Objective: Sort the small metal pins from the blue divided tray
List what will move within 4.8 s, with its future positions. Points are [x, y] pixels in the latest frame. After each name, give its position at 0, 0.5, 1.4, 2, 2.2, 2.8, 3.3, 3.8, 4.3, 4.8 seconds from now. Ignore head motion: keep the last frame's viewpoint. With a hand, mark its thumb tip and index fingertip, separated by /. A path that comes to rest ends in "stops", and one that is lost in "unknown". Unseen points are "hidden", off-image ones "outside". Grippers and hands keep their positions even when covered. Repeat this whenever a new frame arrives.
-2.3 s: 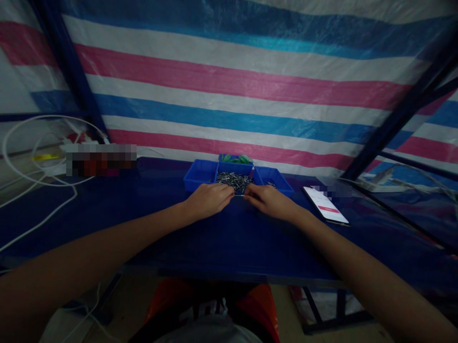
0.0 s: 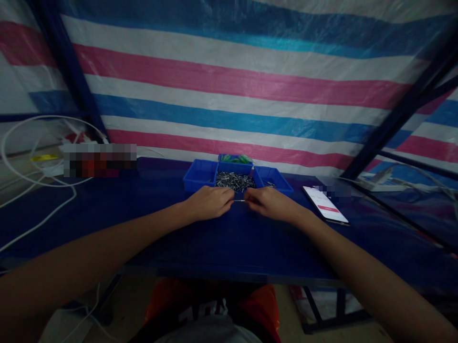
left hand: [232, 203]/[229, 202] [232, 201]/[229, 200] [227, 203]/[223, 202] [227, 204]/[222, 202] [227, 203]/[223, 201] [227, 203]/[222, 201] [228, 203]/[223, 202] [228, 204]/[224, 203] [234, 212]/[232, 210] [232, 203]/[229, 204]
right hand: [250, 204]/[246, 205] [250, 201]/[247, 202] [254, 189]/[253, 187] [242, 206]/[241, 196] [242, 205]/[241, 196] [243, 206]/[240, 196] [245, 205]/[240, 196] [248, 208]/[238, 207] [243, 211]/[236, 212] [244, 202]/[239, 203]

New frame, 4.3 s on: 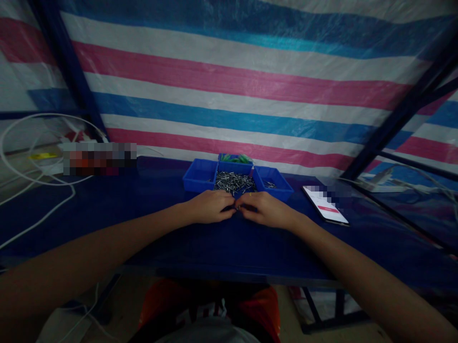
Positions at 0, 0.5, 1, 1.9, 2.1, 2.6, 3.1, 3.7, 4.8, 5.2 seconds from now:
left hand: [234, 211]/[232, 210] [232, 203]/[229, 203] [237, 205]/[236, 204] [231, 200]/[229, 201] [231, 202]/[230, 203] [231, 202]/[229, 203] [230, 199]/[228, 199] [239, 207]/[237, 203] [233, 206]/[231, 203] [233, 205]/[229, 203]
right hand: [243, 211]/[236, 212] [244, 201]/[239, 203] [242, 207]/[243, 212] [246, 199]/[243, 201] [244, 200]/[241, 201] [244, 201]/[240, 201] [246, 200]/[242, 201] [244, 207]/[244, 211] [241, 208]/[241, 209] [243, 204]/[245, 209]

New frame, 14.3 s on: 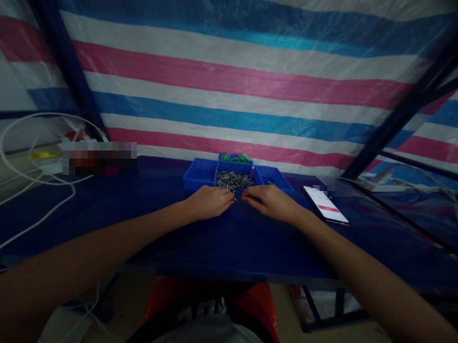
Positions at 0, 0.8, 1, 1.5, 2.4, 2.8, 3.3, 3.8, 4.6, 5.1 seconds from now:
right hand: [244, 200]/[239, 201] [247, 203]/[244, 205] [245, 207]/[242, 209] [259, 186]/[258, 188] [248, 197]/[242, 192] [246, 206]/[239, 200] stops

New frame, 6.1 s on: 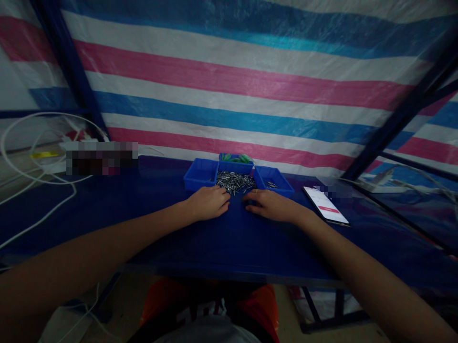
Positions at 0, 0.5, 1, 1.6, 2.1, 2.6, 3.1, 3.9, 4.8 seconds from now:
left hand: [229, 203]/[225, 203] [228, 201]/[225, 203] [226, 197]/[230, 197] [237, 205]/[239, 206] [236, 206]/[235, 203] [238, 207]/[237, 205] [234, 207]/[232, 205] [233, 205]/[230, 204] [231, 205]/[228, 204]

